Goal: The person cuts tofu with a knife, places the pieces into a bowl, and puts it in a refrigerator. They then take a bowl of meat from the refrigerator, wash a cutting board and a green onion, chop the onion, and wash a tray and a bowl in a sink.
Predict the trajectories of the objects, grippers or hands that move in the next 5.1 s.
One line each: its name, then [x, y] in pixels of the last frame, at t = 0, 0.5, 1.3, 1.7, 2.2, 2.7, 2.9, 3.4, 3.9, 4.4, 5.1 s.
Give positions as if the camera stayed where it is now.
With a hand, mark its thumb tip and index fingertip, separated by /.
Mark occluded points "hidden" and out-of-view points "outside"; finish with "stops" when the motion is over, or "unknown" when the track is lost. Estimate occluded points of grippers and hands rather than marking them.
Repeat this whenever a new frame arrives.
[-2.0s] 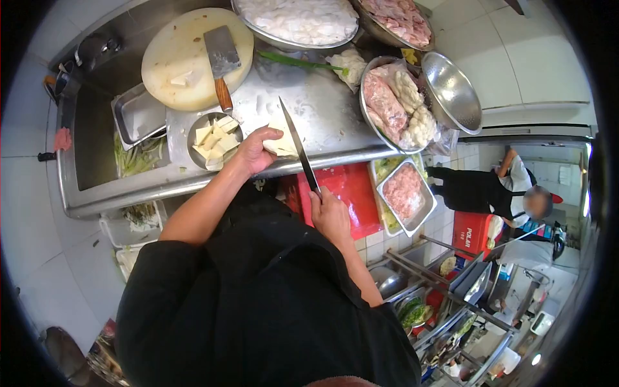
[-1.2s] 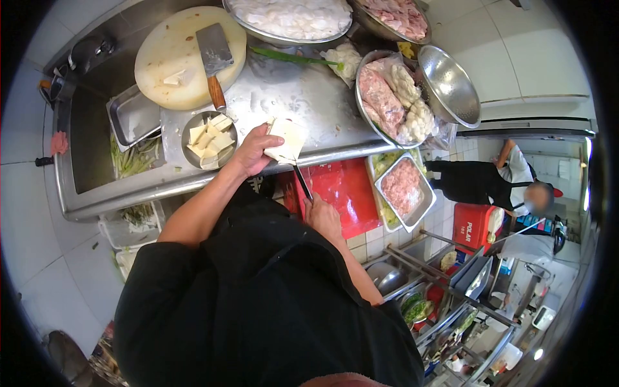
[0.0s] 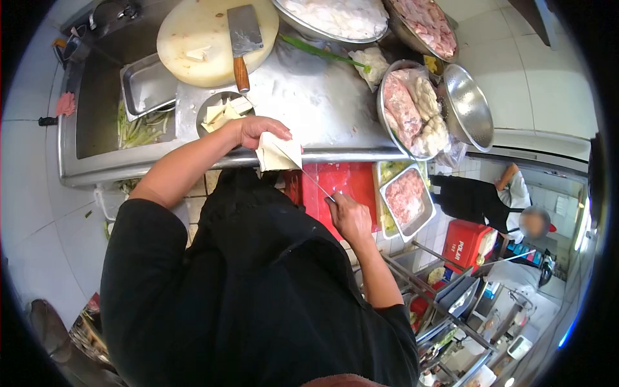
long knife with yellow handle: [318, 186] [314, 188] [318, 174] [292, 165] [293, 158] [296, 151] [292, 147] [288, 149] [282, 169] [301, 125] [294, 117]
white tofu block: [280, 153] [280, 158] [227, 121] [229, 115] [224, 119] [225, 121] [225, 121] [225, 121] [225, 121] [225, 115] [206, 128]
steel bowl of tofu pieces: [224, 116] [224, 116] [224, 116] [224, 116] [224, 116] [224, 116] [224, 116] [224, 116] [224, 116] [226, 124] [208, 147]
small tofu slice: [197, 54] [197, 54] [197, 54] [197, 54] [197, 54] [197, 54] [197, 54] [197, 54] [218, 86] [252, 103] [228, 118]
left hand: [288, 137]/[299, 147] [289, 143]/[294, 149] [228, 116]/[238, 103] [232, 118]/[228, 100] [208, 104]/[206, 94] [219, 112]/[207, 93] [215, 110]/[211, 99] [215, 59]/[209, 41] [217, 94]/[218, 79] [202, 120]/[208, 117] [192, 150]/[195, 144]
right hand: [329, 201]/[338, 204] [327, 204]/[335, 207] [333, 199]/[339, 200] [301, 193]/[304, 196] [299, 182]/[301, 181] [300, 176]/[302, 178] [301, 172]/[304, 171] [294, 171]/[299, 174] [268, 190]/[270, 195] [291, 152]/[297, 146] [293, 310]/[292, 309]

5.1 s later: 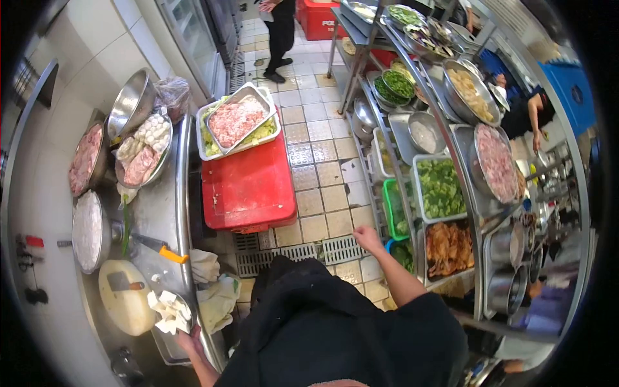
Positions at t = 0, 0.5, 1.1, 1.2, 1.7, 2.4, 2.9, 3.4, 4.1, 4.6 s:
white tofu block: [169, 312] [209, 219] [240, 116] [240, 111] [230, 82] [226, 50] [228, 58] [212, 53] [204, 46] [190, 35]
steel bowl of tofu pieces: [172, 313] [214, 220] [245, 118] [244, 112] [233, 83] [229, 50] [230, 58] [214, 53] [205, 46] [192, 35]
small tofu slice: [153, 299] [196, 188] [231, 86] [230, 82] [217, 57] [213, 29] [214, 38] [197, 36] [190, 30] [180, 18]
glass refrigerator door: [193, 39] [193, 39] [193, 39] [193, 39] [193, 39] [182, 2] outside outside stops
steel bowl of tofu pieces: hidden hidden hidden hidden [170, 25] [170, 25] [170, 25] [170, 25] [170, 26] [195, 1]
left hand: [178, 323]/[181, 320] [216, 227]/[214, 222] [245, 117]/[242, 117] [248, 111]/[243, 112] [240, 76]/[235, 80] [236, 41]/[231, 46] [238, 51]/[236, 55] [219, 47]/[217, 49] [210, 40]/[207, 44] [195, 29]/[193, 33]
right hand: [353, 234]/[355, 233] [312, 148]/[311, 149] [317, 67]/[317, 69] [293, 47]/[292, 49] [197, 13]/[190, 14] [188, 11]/[188, 13] outside [174, 22]/[173, 27] [174, 23]/[174, 27] outside/[201, 2]

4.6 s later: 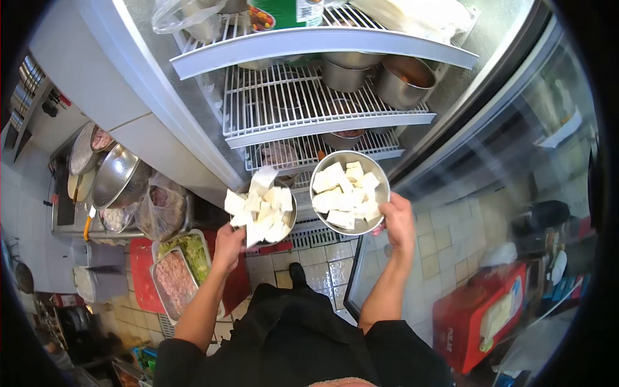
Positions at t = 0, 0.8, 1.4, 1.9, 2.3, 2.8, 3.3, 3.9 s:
white tofu block: [260, 209] [274, 146] [273, 145] [272, 148] [275, 150] [272, 148] [263, 149] [278, 143]
steel bowl of tofu pieces: [265, 212] [275, 148] [273, 147] [271, 151] [274, 152] [274, 150] [265, 151] [277, 147]
steel bowl of tofu pieces: [349, 193] [282, 98] [256, 85] stops
steel pot of brown marinated meat: hidden hidden hidden hidden hidden [325, 117] [309, 142] [353, 202]
left hand: [247, 228]/[251, 221] [262, 158]/[269, 161] [262, 156]/[264, 157] [265, 158]/[265, 161] [264, 157]/[268, 160] [262, 156]/[265, 161] [264, 157]/[265, 161] [321, 191]/[318, 188]
right hand: [383, 207]/[373, 198] [336, 101]/[332, 108] [289, 88]/[285, 99] [297, 118]/[301, 109] [297, 104]/[304, 96] [323, 92]/[313, 92] [328, 153]/[323, 148] [363, 221]/[359, 214]

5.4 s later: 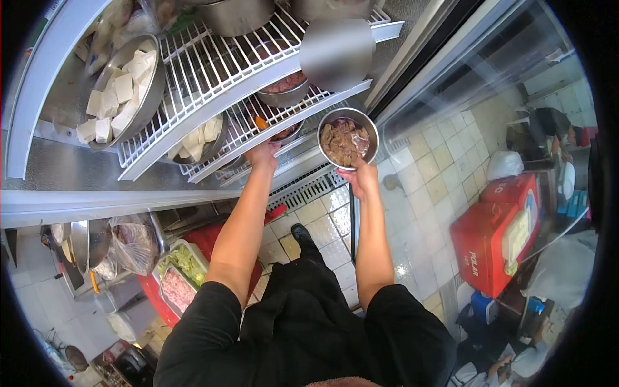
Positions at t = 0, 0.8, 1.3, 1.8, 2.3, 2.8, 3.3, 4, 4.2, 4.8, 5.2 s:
steel pot of brown marinated meat: [347, 139] [356, 168] [353, 173] [352, 194] [352, 205] [348, 204] [345, 198] [339, 188] [337, 197] [330, 199] [329, 187]
steel pot of red meat: [282, 132] [288, 133] [281, 129] [277, 131] [277, 131] [277, 131] [288, 127] [326, 108] stops
left hand: [259, 134]/[259, 130] [256, 134]/[260, 132] [258, 134]/[261, 132] [317, 90]/[319, 97] [319, 86]/[322, 87] [323, 90]/[330, 88] [273, 126]/[270, 121] [266, 113]/[260, 110] [257, 114]/[251, 110] stops
right hand: [354, 159]/[349, 154] [363, 192]/[358, 183] [360, 196]/[357, 185] [358, 215]/[357, 205] [359, 224]/[358, 213] [357, 223]/[355, 213] [354, 218]/[351, 208] [350, 209]/[346, 199] [347, 217]/[345, 206] [340, 218]/[338, 209] [340, 208]/[339, 198]

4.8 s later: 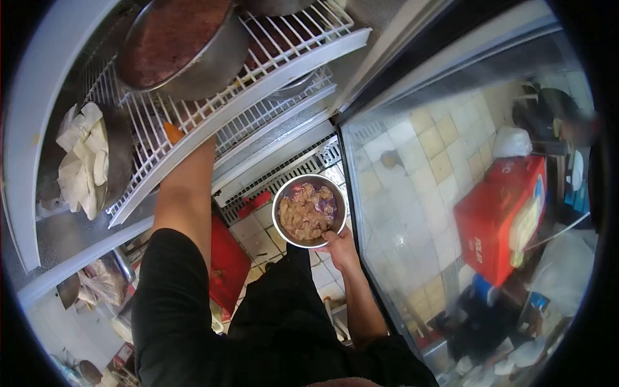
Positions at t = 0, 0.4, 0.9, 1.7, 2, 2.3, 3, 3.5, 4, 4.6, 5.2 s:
glass refrigerator door: [464, 193] [464, 193] [464, 193] [464, 193] [464, 193] [464, 193] [464, 193] [552, 219] [491, 180] [266, 121] [266, 121]
steel pot of brown marinated meat: [309, 211] [306, 200] [312, 162] [316, 134] [302, 105] [295, 90] [286, 94] [286, 94] [286, 94] hidden hidden
steel pot of dark red meat: hidden hidden hidden [197, 112] [218, 124] [217, 120] [219, 123] [219, 123] hidden hidden hidden
left hand: [207, 103]/[198, 98] [207, 103]/[197, 97] [205, 100]/[192, 93] [210, 125]/[185, 115] [231, 136]/[218, 128] [222, 141]/[210, 138] [220, 323]/[216, 314] [226, 357]/[225, 354] [240, 370]/[240, 368] [219, 374]/[220, 373] [175, 366]/[176, 364]
right hand: [325, 235]/[322, 220] [324, 227]/[322, 209] [329, 197]/[325, 174] [335, 163]/[329, 151] [320, 120]/[313, 112] [303, 88]/[298, 92] [311, 240]/[308, 236] [305, 303]/[304, 302] [310, 287]/[316, 279] [157, 360]/[158, 356] [116, 343]/[118, 343]

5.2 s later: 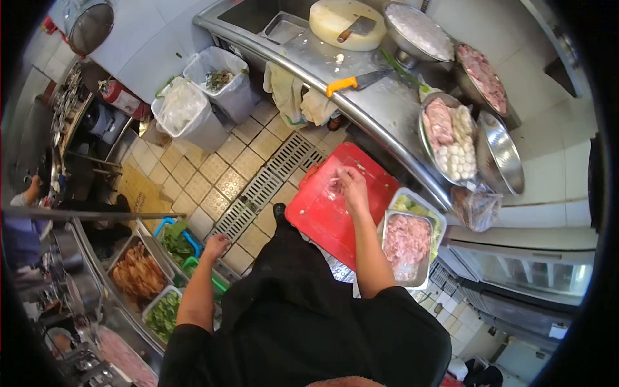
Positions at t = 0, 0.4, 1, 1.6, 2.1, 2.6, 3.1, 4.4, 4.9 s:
cleaver with wooden handle: [360, 27] [360, 27] [360, 27] [360, 27] [362, 23] [362, 24] [358, 28] outside hidden
round white cutting board: [347, 24] [347, 24] [347, 24] [347, 24] [347, 24] [347, 24] [347, 24] [338, 8] [338, 11]
small white tofu scrap: [339, 59] [339, 59] [323, 33] [306, 9] hidden hidden hidden hidden hidden
left hand: [230, 242]/[227, 240] [188, 205]/[186, 204] [190, 85]/[191, 85] [240, 8]/[242, 9] outside outside outside outside outside
right hand: [340, 169]/[338, 172] [317, 81]/[326, 75] [317, 56]/[334, 45] [302, 4]/[308, 2] [343, 26]/[347, 35] [341, 28]/[347, 40] [333, 28]/[345, 45] outside outside

